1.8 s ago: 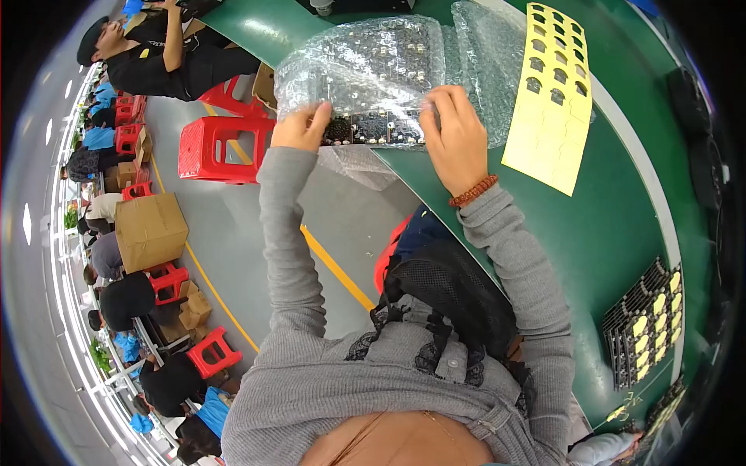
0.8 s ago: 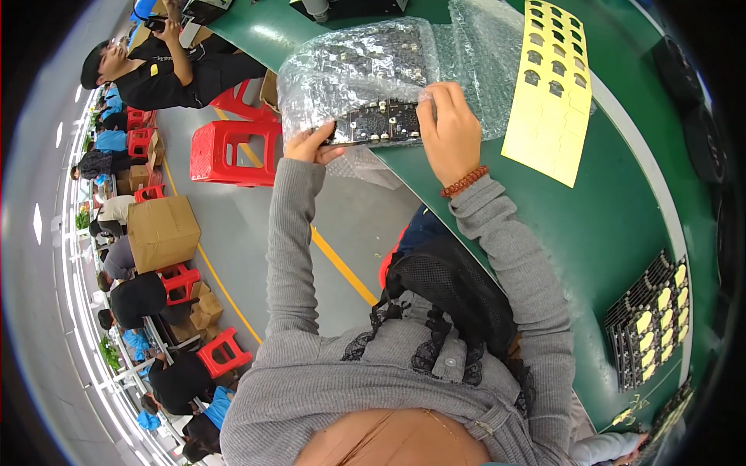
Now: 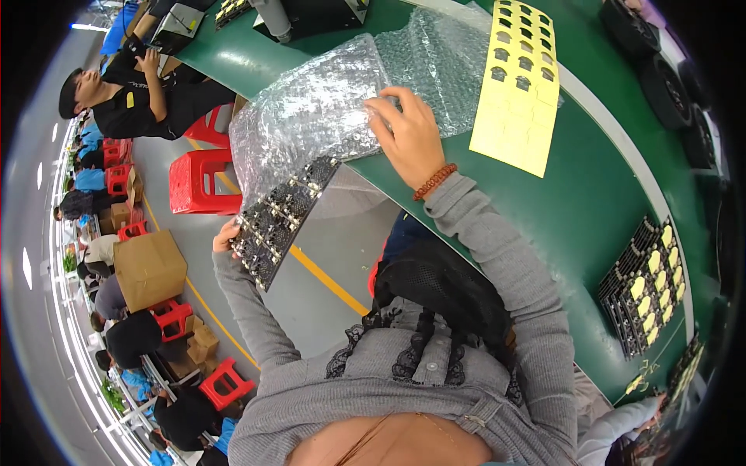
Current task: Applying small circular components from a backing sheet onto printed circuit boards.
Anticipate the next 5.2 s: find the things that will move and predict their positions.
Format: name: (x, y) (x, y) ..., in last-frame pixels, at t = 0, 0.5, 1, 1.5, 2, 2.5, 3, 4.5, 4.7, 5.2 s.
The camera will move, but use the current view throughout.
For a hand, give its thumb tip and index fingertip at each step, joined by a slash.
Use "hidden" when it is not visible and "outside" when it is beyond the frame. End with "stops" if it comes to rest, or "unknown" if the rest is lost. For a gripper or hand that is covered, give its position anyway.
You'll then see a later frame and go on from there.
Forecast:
black circuit board panel: (280, 219) (190, 259) (429, 89) (553, 137) (548, 124) (574, 200) (571, 226) stops
yellow die-cut backing sheet: (519, 89) (519, 89) (524, 143) (475, 262) (623, 440) (663, 197) (551, 144) (561, 180) (565, 170) (562, 163)
small yellow rounded sticker: hidden hidden hidden hidden hidden hidden hidden (585, 187) (589, 173) (592, 170)
left hand: (231, 228)/(252, 213) (194, 245)/(211, 239) (343, 113)/(358, 93) (513, 131)/(516, 122) (513, 197)/(513, 178) (542, 224)/(566, 195) (547, 143)/(550, 122) (583, 177)/(589, 162) (591, 155)/(592, 149) (582, 154)/(575, 142)
right hand: (375, 117)/(373, 105) (383, 112)/(386, 98) (449, 259)/(476, 205) (503, 353)/(491, 340) (653, 351)/(668, 349) (659, 260)/(673, 245) (531, 227)/(538, 190) (597, 169)/(588, 170) (608, 172)/(615, 171) (586, 174)/(617, 172)

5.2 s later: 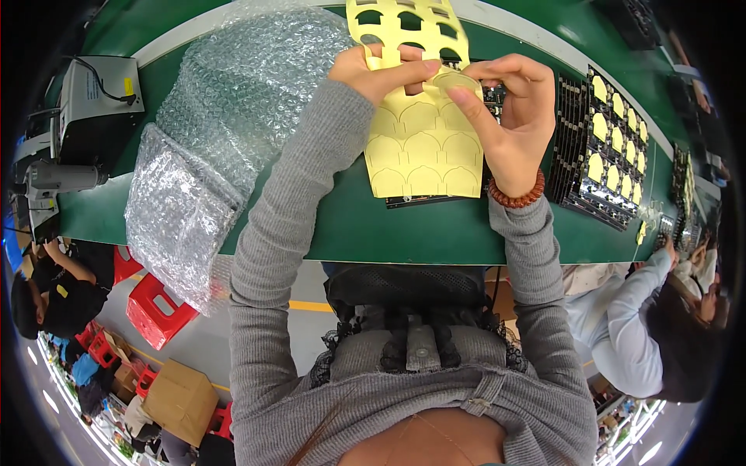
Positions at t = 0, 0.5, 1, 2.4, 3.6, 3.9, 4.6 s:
small yellow rounded sticker: (457, 82) (457, 83) (451, 97) (440, 90) (456, 82) (456, 77) (452, 110)
left hand: (435, 66)/(420, 56) (443, 71)/(417, 25) (431, 68)/(402, 26) (403, 45)/(374, 19) (412, 40)/outside (436, 72)/(433, 58) (393, 36)/(387, 23)
right hand: (452, 91)/(492, 61) (463, 85)/(482, 68) (459, 93)/(470, 77) (445, 95)/(464, 73) (462, 83)/(483, 59) (485, 65)/(481, 54) (470, 128)/(466, 133)

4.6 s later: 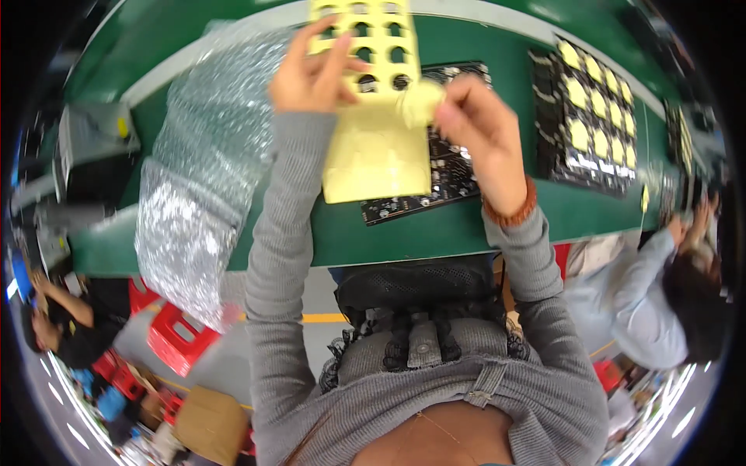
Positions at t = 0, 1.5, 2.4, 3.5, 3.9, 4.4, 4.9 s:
yellow die-cut backing sheet: (375, 99) (375, 99) (353, 120) (424, 58) (423, 58) (415, 61) (420, 50)
left hand: (354, 43)/(348, 32) (345, 66)/(350, 49) (337, 125)/(268, 93) (384, 47)/(388, 32) (374, 42)/(385, 36) (378, 45)/(392, 45) (376, 39)/(387, 38)
right hand: (440, 117)/(439, 122) (471, 227)/(467, 224) (511, 250)/(501, 241) (451, 35)/(435, 36) (451, 42)/(488, 18) (407, 84)/(448, 34) (402, 83)/(449, 28)

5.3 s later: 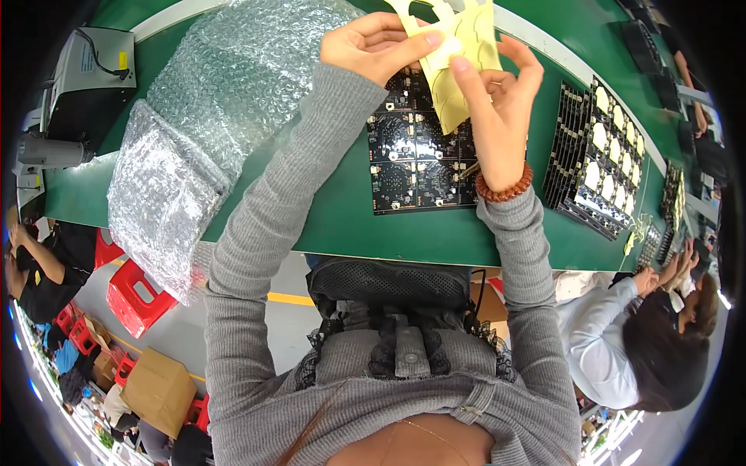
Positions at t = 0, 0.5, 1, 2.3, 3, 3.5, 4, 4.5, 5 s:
yellow die-cut backing sheet: (457, 47) (459, 50) (384, 39) (326, 30) (326, 30) (344, 15) (377, 15) (423, 46) (417, 52)
small yellow rounded sticker: (443, 51) (454, 81) (531, 80) (507, 89) (511, 86) (507, 93) hidden hidden hidden
left hand: (435, 41)/(427, 28) (432, 40)/(442, 53) (416, 15)/outside (486, 121)/(485, 68) (481, 119)/(495, 79) (401, 5)/outside outside (411, 42)/(386, 4) (405, 44)/(400, 11)
right hand: (447, 75)/(493, 47) (450, 88)/(525, 42) (528, 77)/(565, 64) (505, 87)/(518, 63) (505, 88)/(510, 65) (511, 90)/(528, 83) (489, 57)/(509, 45) (473, 40)/(445, 40) (462, 43)/(441, 58)

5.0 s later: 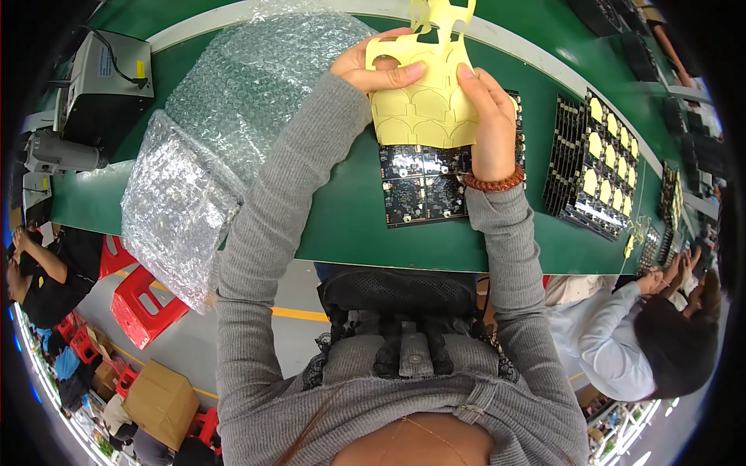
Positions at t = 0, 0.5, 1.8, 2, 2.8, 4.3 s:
yellow die-cut backing sheet: (427, 72) (430, 76) (336, 73) stops
small yellow rounded sticker: hidden (433, 71) (513, 147) (526, 152) hidden (505, 150)
left hand: (417, 66)/(411, 33) (415, 53)/(406, 31) (483, 177)/(483, 160) (487, 184)/(486, 170) (479, 182)/(474, 174) (479, 181)/(478, 170)
right hand: (469, 65)/(450, 79) (476, 61)/(509, 58) (508, 141)/(531, 128) (517, 146)/(539, 132) unknown

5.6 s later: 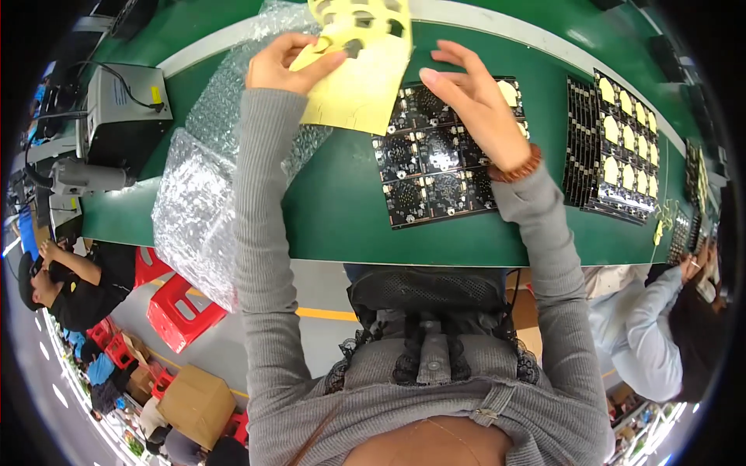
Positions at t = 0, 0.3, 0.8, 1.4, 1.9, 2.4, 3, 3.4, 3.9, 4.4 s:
yellow die-cut backing sheet: (359, 61) (426, 63) (431, 93) (433, 87) (429, 91) (425, 95) (435, 107) (430, 107) (329, 83) (325, 98)
small yellow rounded sticker: hidden hidden (461, 94) (465, 76) (465, 82) (460, 91) (458, 89) (456, 91) (517, 129) (524, 171)
left hand: (340, 58)/(315, 41) (448, 70)/(445, 42) (453, 101)/(446, 71) (436, 58)/(433, 56) (445, 65)/(436, 67) (439, 71)/(430, 66) (428, 71)/(416, 59) (423, 69)/(405, 75) (319, 70)/(254, 48) (501, 204)/(507, 189)
right hand: (435, 67)/(432, 59) (487, 53)/(471, 59) (472, 65)/(466, 75) (469, 79)/(509, 49) (466, 90)/(492, 51) (463, 95)/(487, 74) (466, 88)/(488, 69) (467, 90)/(488, 68) (528, 130)/(553, 115) (526, 168)/(541, 151)

